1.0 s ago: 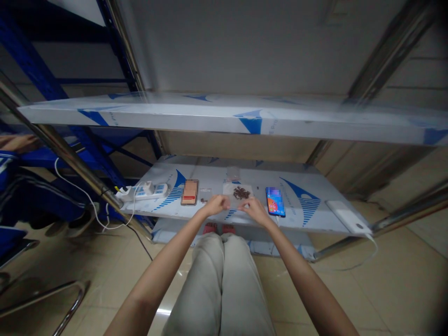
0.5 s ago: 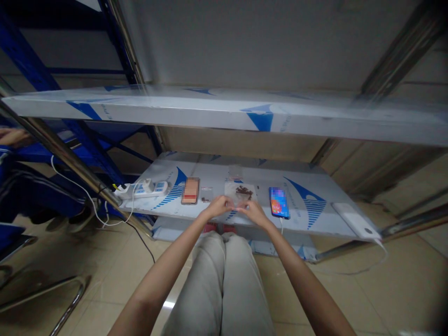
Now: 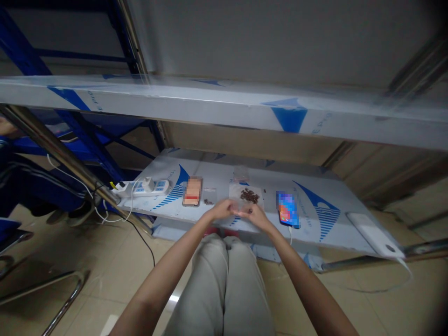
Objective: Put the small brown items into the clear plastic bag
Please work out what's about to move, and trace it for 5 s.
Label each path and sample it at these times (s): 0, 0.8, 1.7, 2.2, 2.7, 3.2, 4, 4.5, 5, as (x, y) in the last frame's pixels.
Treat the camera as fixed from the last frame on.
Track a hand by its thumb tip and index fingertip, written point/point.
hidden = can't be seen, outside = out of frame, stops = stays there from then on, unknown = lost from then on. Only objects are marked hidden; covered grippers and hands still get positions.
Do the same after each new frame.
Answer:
clear plastic bag: (239, 208) (209, 196) (210, 191) (219, 198) (228, 213) (233, 216) (247, 188) stops
left hand: (236, 213)/(235, 213) (208, 203)/(212, 204) (206, 192)/(211, 190) (215, 191)/(213, 190) (232, 210)/(229, 210) (229, 211)/(230, 212) (246, 190)/(244, 184) (250, 186)/(249, 182) (246, 191)/(247, 191)

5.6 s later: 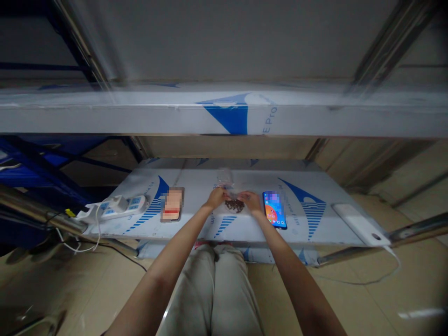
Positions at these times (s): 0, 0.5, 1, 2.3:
clear plastic bag: (231, 193) (231, 199) (226, 212) hidden
left hand: (230, 199)/(230, 198) (228, 201)/(229, 201) (225, 214)/(222, 216) (212, 278)/(215, 279)
right hand: (239, 198)/(238, 196) (237, 203)/(236, 203) (227, 213)/(226, 211) (216, 266)/(212, 262)

